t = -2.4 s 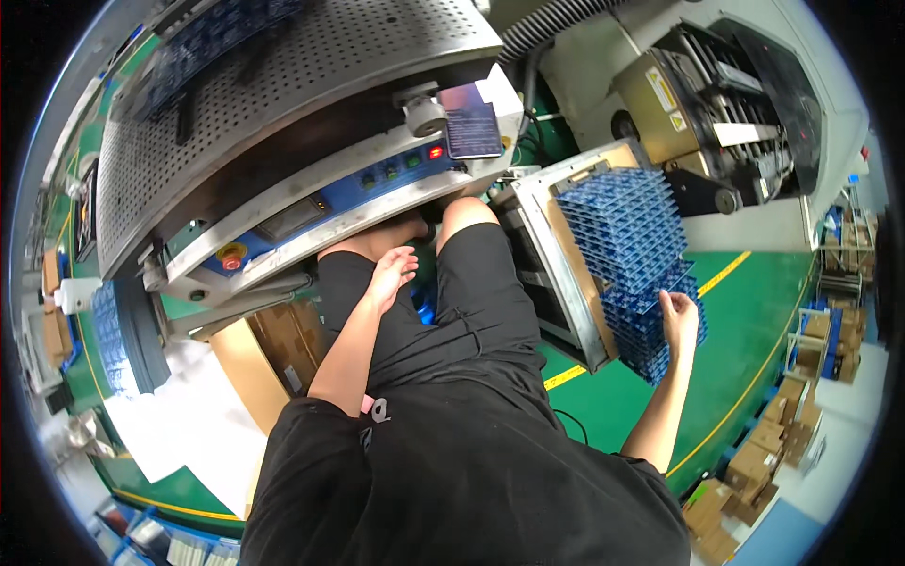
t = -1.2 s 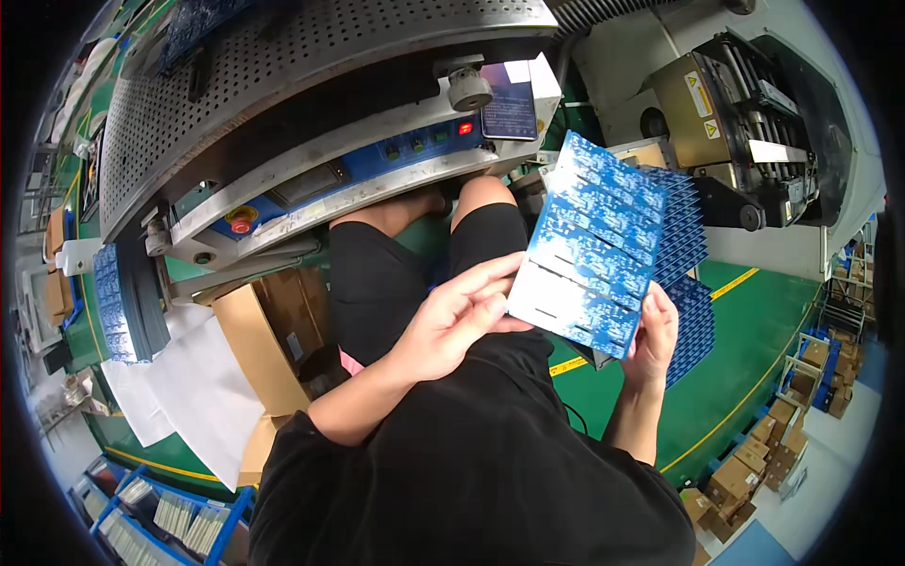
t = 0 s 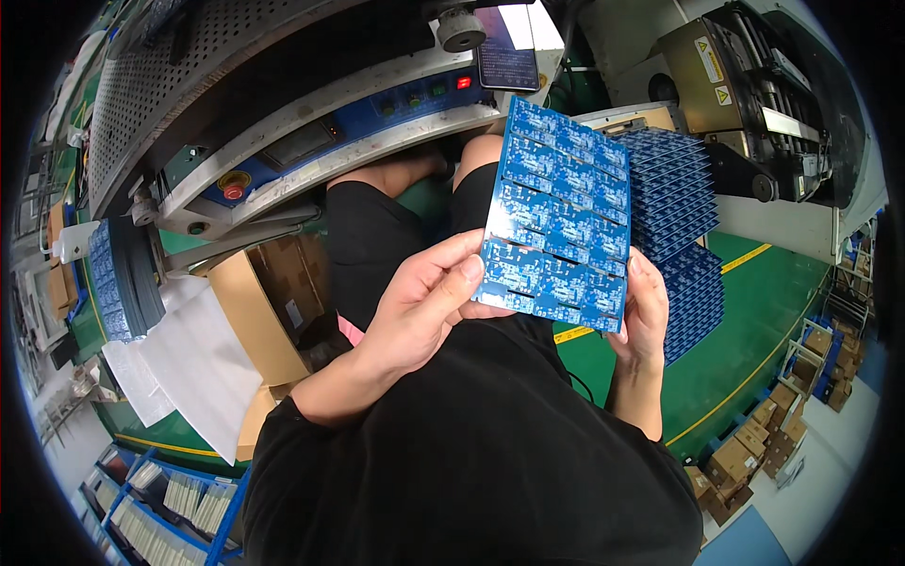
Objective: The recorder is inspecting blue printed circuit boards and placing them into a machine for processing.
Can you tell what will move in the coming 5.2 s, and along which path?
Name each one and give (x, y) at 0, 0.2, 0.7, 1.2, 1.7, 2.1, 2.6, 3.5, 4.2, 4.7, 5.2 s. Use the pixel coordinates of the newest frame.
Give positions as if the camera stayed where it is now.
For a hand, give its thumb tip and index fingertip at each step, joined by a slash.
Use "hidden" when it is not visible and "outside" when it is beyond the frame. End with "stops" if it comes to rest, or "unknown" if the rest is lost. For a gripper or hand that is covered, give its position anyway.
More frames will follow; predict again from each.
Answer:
blue printed circuit board: (559, 215) (555, 215) (552, 217) (549, 207) (748, 155) (773, 117) (774, 98) (798, 110) (798, 110) (802, 110) (823, 114)
left hand: (474, 256)/(509, 229) (471, 250)/(508, 224) (451, 244)/(491, 220) (454, 256)/(490, 232) (472, 245)/(500, 235) (437, 250)/(461, 240) (430, 243)/(450, 232) (363, 217)/(370, 202) (122, 273)/(108, 266) (116, 278)/(107, 272) (124, 331)/(112, 311)
right hand: (637, 258)/(598, 245) (635, 256)/(598, 244) (635, 253)/(597, 252) (610, 281)/(575, 278) (761, 244)/(739, 227) (777, 168)/(766, 173) (780, 152)/(771, 156) (539, 196)/(516, 200) (741, 155)/(723, 135) (791, 154)/(777, 135) (502, 180)/(485, 183)

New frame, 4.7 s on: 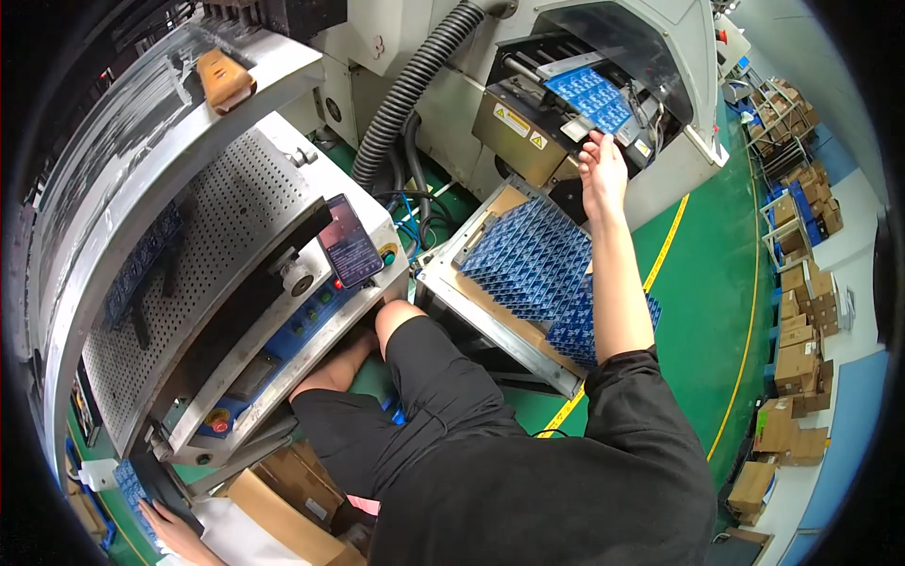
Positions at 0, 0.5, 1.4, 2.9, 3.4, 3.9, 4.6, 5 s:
blue printed circuit board: (141, 263) (141, 263) (141, 263) (298, 192) (249, 234) stops
blue printed circuit board: (134, 495) (139, 495) (355, 414) (355, 406) (230, 400) (172, 299) (131, 256) hidden
left hand: (151, 497)/(141, 493) (173, 537)/(157, 522) (336, 458)/(333, 440) (329, 453)/(329, 440) (202, 487)/(187, 458) (145, 389)/(140, 362) (108, 293)/(105, 320) (119, 296)/(104, 289)
right hand: (612, 139)/(593, 135) (395, 345)/(387, 352) (384, 389)/(369, 382) (401, 165)/(387, 167) (384, 160)/(372, 137) (227, 241)/(224, 201) (179, 203)/(190, 211) (231, 168)/(219, 150)

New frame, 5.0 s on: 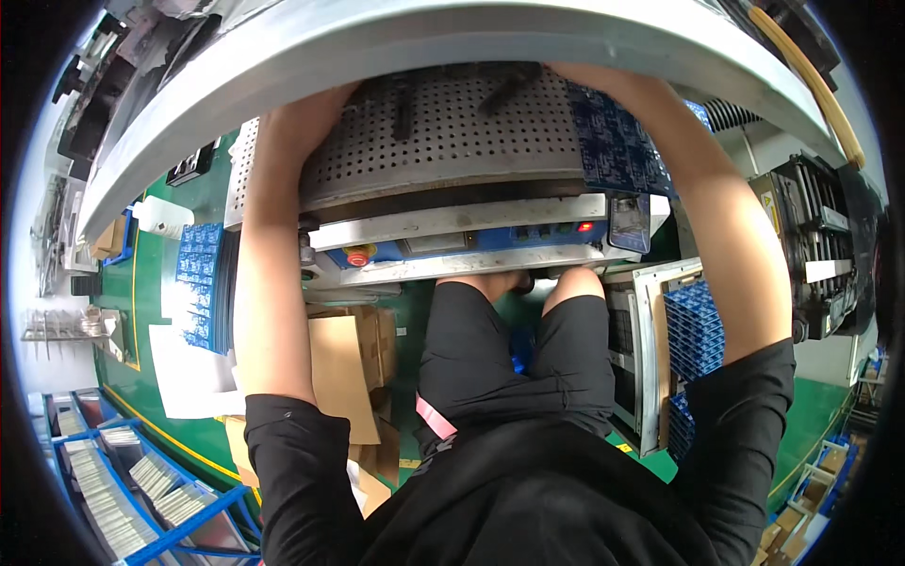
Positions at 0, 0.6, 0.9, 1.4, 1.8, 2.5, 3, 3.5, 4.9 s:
blue printed circuit board: (626, 141) (626, 141) (626, 141) (626, 141) (626, 141) (626, 141) (626, 141) (639, 139) (577, 368)
left hand: (365, 65)/(339, 47) (384, 65)/(352, 44) (381, 63)/(353, 44) (377, 72)/(352, 54) (359, 66)/(320, 80) (359, 70)/(320, 82) (365, 97)/(337, 95) (601, 302)/(621, 286) (509, 384)/(536, 375)
right hand: (549, 50)/(544, 25) (550, 52)/(550, 25) (536, 46)/(540, 19) (511, 51)/(524, 21) (499, 31)/(496, 19) (504, 24)/(504, 22) (587, 57)/(614, 34) (721, 197)/(701, 182) (660, 344)/(636, 338)

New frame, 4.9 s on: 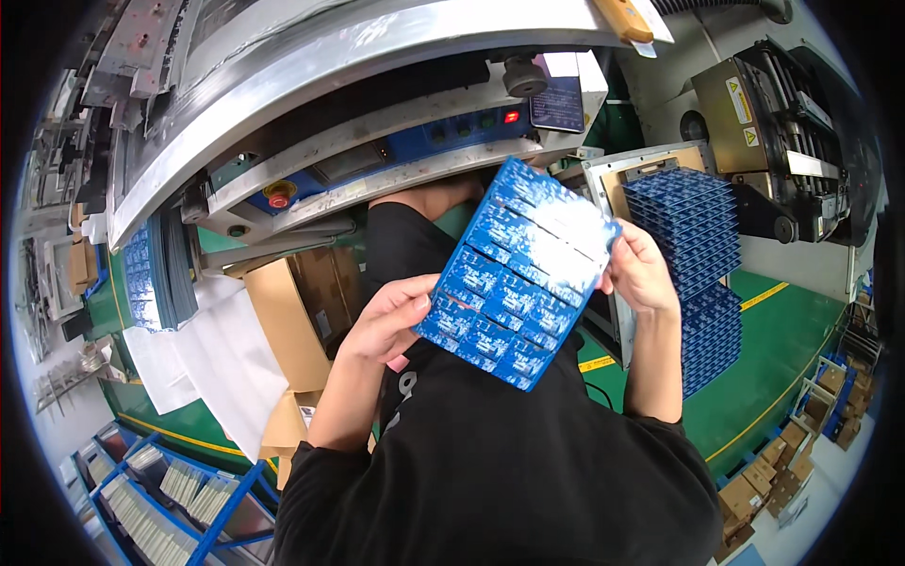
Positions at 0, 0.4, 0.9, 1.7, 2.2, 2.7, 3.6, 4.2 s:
blue printed circuit board: (518, 273) (489, 253) (491, 249) (475, 256) (593, 264) (764, 345) (709, 285) hidden
left hand: (426, 299)/(465, 286) (403, 317)/(438, 283) (402, 307)/(438, 274) (394, 342)/(427, 300) (484, 237)/(509, 232) (469, 221)/(477, 217) (460, 215)/(469, 211) (461, 216)/(469, 211)
right hand: (613, 237)/(585, 233) (572, 245)/(534, 242) (580, 233)/(540, 235) (566, 280)/(527, 272) (655, 298)/(631, 284) (776, 388)/(777, 373) (711, 283)/(696, 291) (723, 288)/(716, 295)

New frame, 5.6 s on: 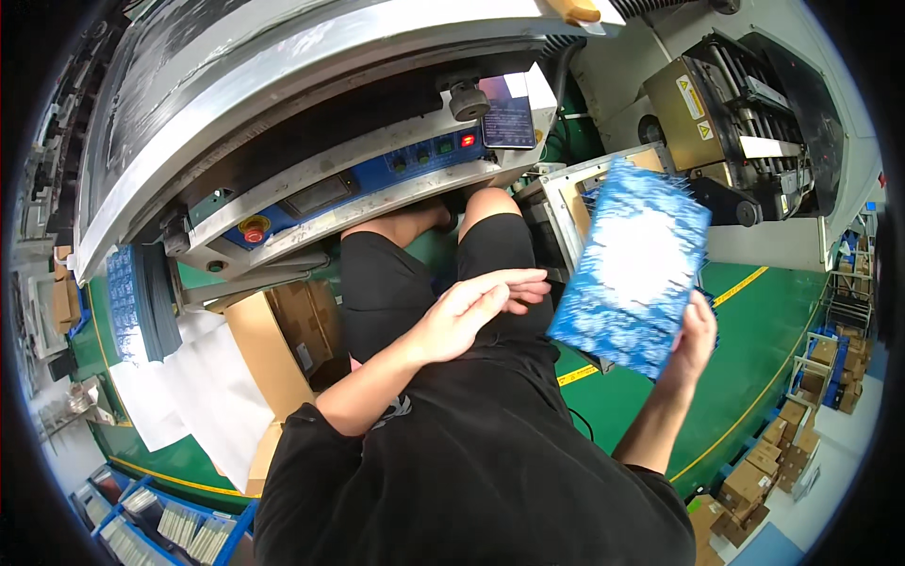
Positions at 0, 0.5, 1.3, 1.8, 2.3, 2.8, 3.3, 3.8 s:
blue printed circuit board: (632, 269) (568, 268) (581, 246) (713, 198) (756, 146) (757, 130) stops
left hand: (512, 295)/(535, 274) (497, 312)/(507, 259) (474, 309)/(481, 248) (465, 279)/(480, 259) (425, 255)/(430, 243) (423, 253)/(429, 243) stops
right hand: (691, 307)/(678, 291) (633, 298)/(610, 289) (621, 311)/(588, 296) (726, 271)/(707, 256) (761, 194)/(750, 196) (768, 176)/(756, 177) stops

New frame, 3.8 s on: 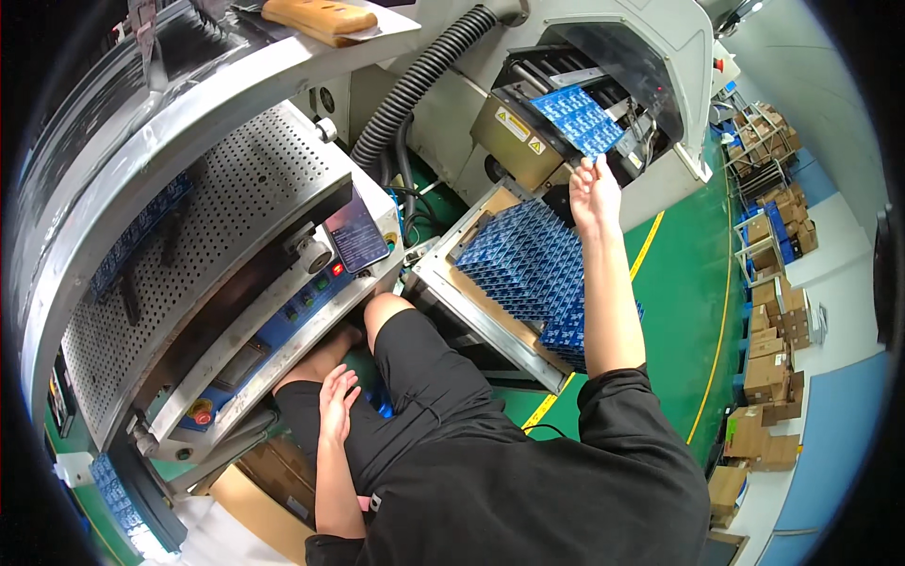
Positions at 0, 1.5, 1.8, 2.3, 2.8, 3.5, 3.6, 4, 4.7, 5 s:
blue printed circuit board: hidden (117, 500) (117, 500) (111, 495) (122, 496) (289, 472) (326, 446) (368, 407) (363, 389) (361, 383)
left hand: (343, 378)/(345, 366) (140, 507)/(124, 502) (142, 519)/(127, 504) (135, 528)/(118, 512) (141, 505)/(123, 491) (291, 512)/(283, 502) (334, 484)/(328, 472) (348, 442)/(345, 425) unknown
right hand: (603, 153)/(593, 159) (442, 299)/(433, 287) (389, 331)/(379, 323) (374, 372)/(362, 370) (373, 389)/(363, 388) (363, 420)/(355, 429) (359, 421)/(352, 432) (395, 390)/(383, 389) (204, 189)/(214, 172) (187, 175)/(193, 128)

